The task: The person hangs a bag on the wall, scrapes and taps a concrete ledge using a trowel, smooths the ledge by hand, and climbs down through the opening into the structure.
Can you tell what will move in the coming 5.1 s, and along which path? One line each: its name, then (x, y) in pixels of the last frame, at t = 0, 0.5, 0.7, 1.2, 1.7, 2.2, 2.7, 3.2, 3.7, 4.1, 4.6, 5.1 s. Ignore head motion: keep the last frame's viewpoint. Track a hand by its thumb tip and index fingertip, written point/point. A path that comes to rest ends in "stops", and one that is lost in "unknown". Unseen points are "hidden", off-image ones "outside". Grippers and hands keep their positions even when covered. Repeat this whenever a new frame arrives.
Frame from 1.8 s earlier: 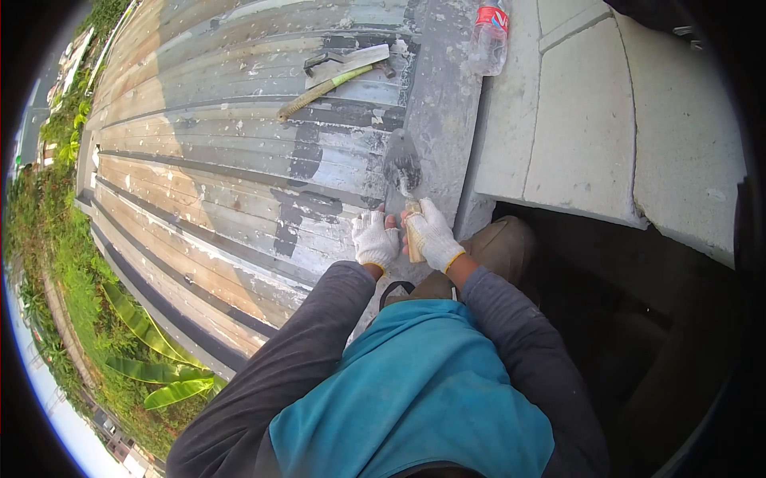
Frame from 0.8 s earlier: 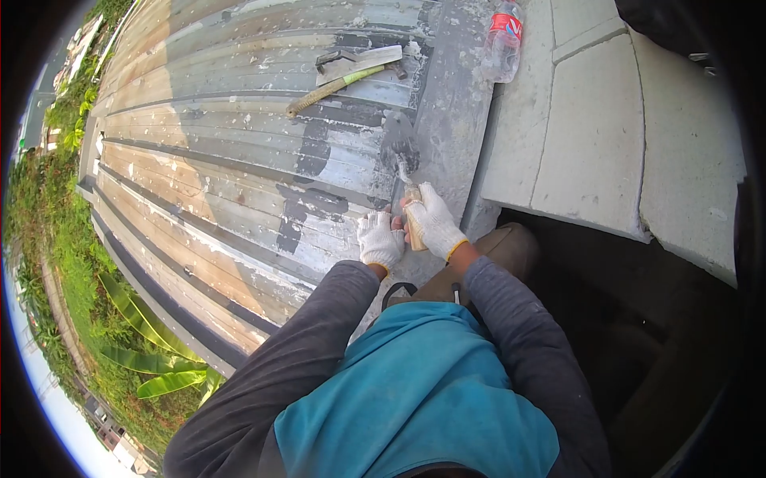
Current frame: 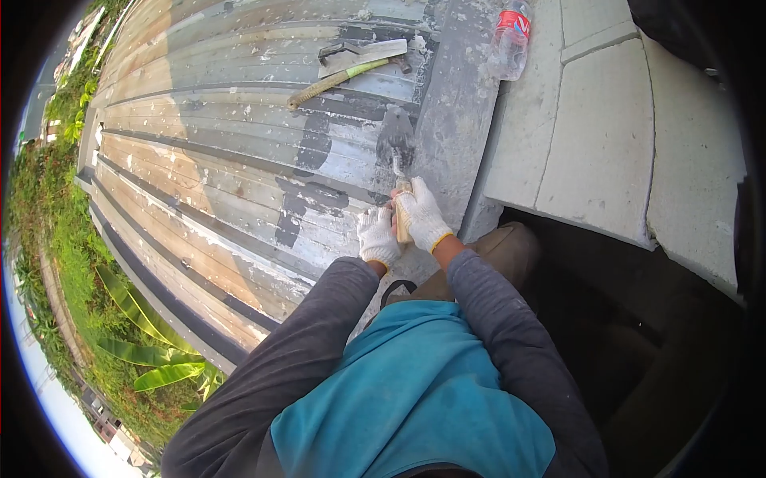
pointed trowel with wooden handle: (399, 171) (394, 167) (426, 160) (454, 120) (449, 116) (472, 116) (417, 213) (419, 212) (454, 216) (442, 184) (449, 189) (448, 192)
right hand: (391, 192)/(394, 192) (391, 189)/(397, 190) (418, 172)/(420, 173) (452, 119)/(447, 123) (448, 119)/(446, 124) (478, 116)/(474, 123) (412, 231)/(413, 230) (415, 228)/(414, 228) (447, 219)/(442, 226) (451, 193)/(436, 200) (440, 205)/(446, 204) (433, 219)/(459, 203)

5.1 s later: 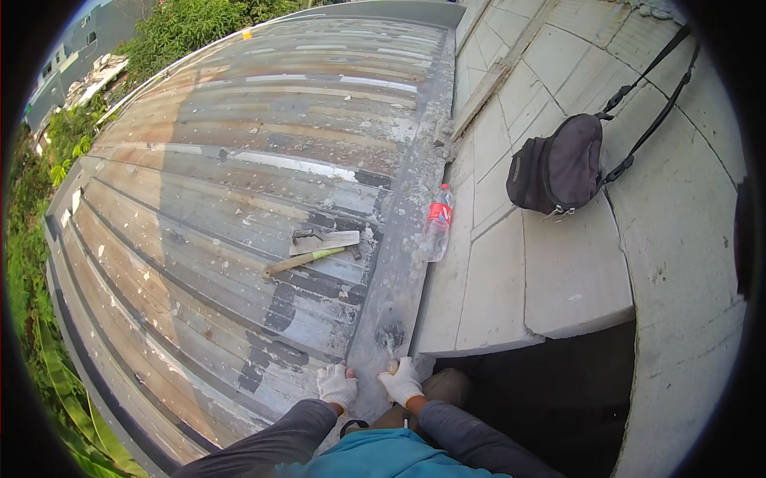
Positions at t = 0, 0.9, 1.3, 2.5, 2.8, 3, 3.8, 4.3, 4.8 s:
pointed trowel with wooden handle: (390, 350) (391, 351) (391, 348) (392, 348) (392, 344) (393, 342) (404, 328) (384, 342) (401, 341)
right hand: (380, 370)/(399, 358) (381, 367)/(399, 356) (379, 368)/(396, 357) (381, 372)/(397, 360) (383, 368)/(400, 357) (385, 361)/(402, 352) (399, 352)/(407, 350) (382, 367)/(394, 361) (393, 359)/(406, 357)

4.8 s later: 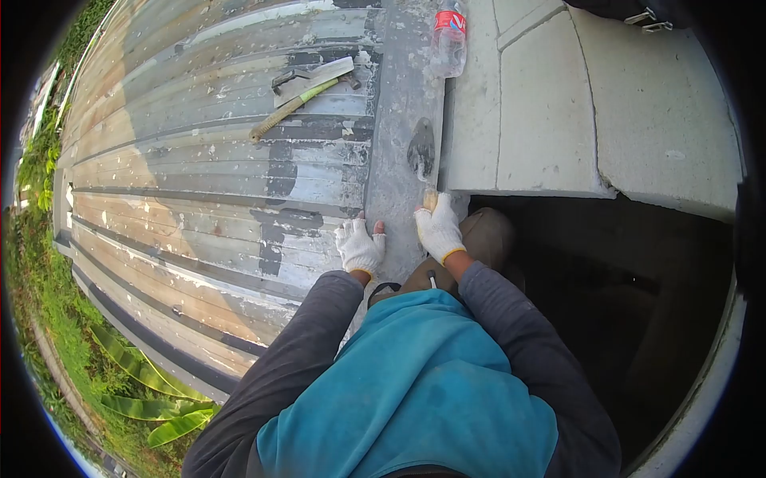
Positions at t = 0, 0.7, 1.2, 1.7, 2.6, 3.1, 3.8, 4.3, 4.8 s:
pointed trowel with wooden handle: (426, 179) (419, 186) (415, 180) (404, 128) (408, 121) (436, 123) (419, 170) stops
right hand: (419, 205)/(434, 200) (423, 216)/(436, 207) (421, 211)/(434, 201) (406, 154)/(414, 153) (417, 135)/(423, 137) (431, 132)/(437, 136) (410, 194)/(429, 187) (408, 199)/(431, 184) (413, 204)/(439, 182)

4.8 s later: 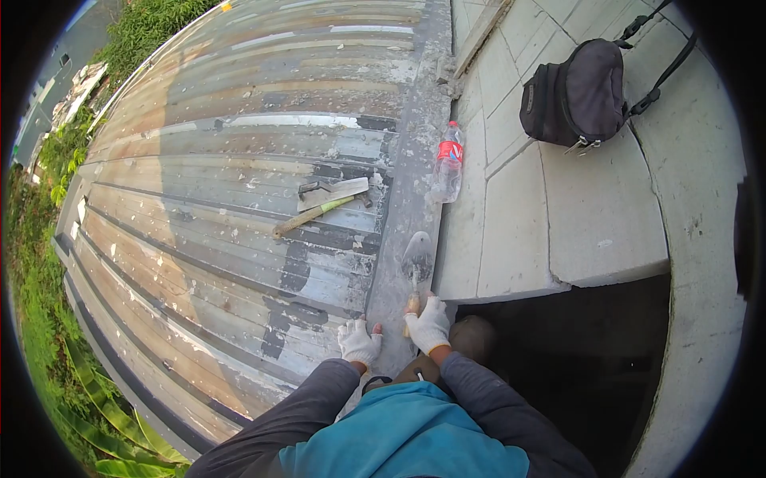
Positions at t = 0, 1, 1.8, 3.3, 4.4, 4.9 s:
pointed trowel with wooden handle: (415, 281) (415, 281) (415, 281) (414, 279) (403, 234) (396, 229)
left hand: (379, 325)/(361, 314) (378, 324)/(361, 313) (374, 332)/(354, 328) stops
right hand: (408, 310)/(431, 293) (627, 327)/(654, 295) (590, 243)/(630, 266) (401, 318)/(417, 292) (393, 236)/(396, 238) (398, 234)/(396, 238)

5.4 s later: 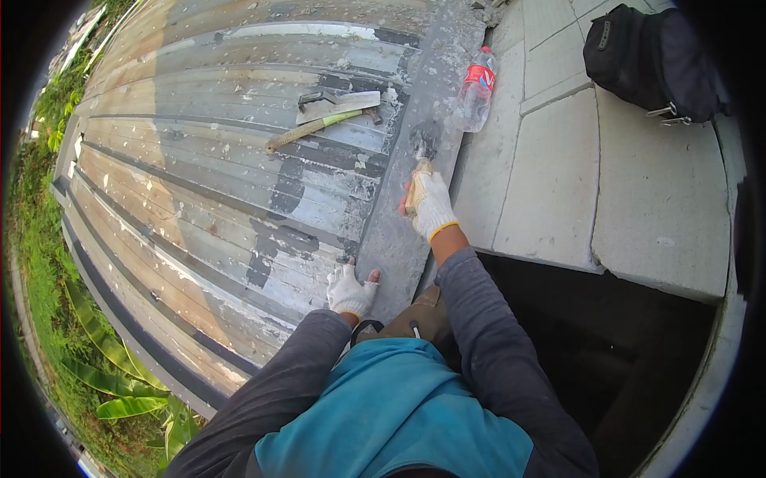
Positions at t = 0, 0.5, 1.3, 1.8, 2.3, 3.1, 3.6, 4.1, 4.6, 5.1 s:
pointed trowel with wooden handle: (421, 161) (440, 171) (429, 165) (422, 159) (432, 170) (422, 154) (419, 161) (414, 158) (418, 168) (441, 190)
right hand: (421, 168)/(418, 173) (431, 169)/(427, 175) (431, 171)/(428, 175) (427, 166)/(423, 172) (426, 172)/(424, 176) (410, 154)/(410, 158) (404, 155)/(403, 160) (400, 157)/(400, 162) (407, 171)/(407, 177) (434, 197)/(431, 203)

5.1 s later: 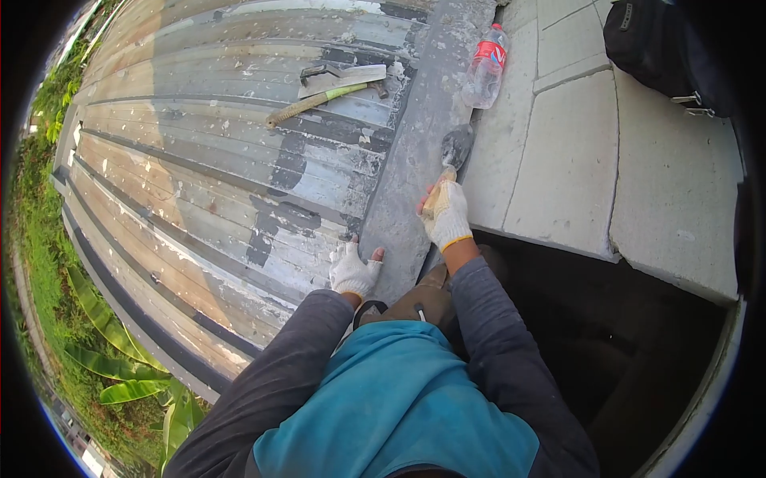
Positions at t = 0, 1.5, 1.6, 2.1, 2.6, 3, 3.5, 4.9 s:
pointed trowel with wooden handle: (449, 167) (423, 233) (410, 233) (397, 237) (421, 233) (384, 161) (383, 133) (425, 133)
right hand: (442, 173)/(438, 180) (411, 251)/(409, 251) (407, 257)/(404, 257) (403, 254)/(384, 263) (416, 242)/(407, 244) (372, 173)/(379, 176) (374, 137)/(378, 144) (413, 129)/(415, 134)

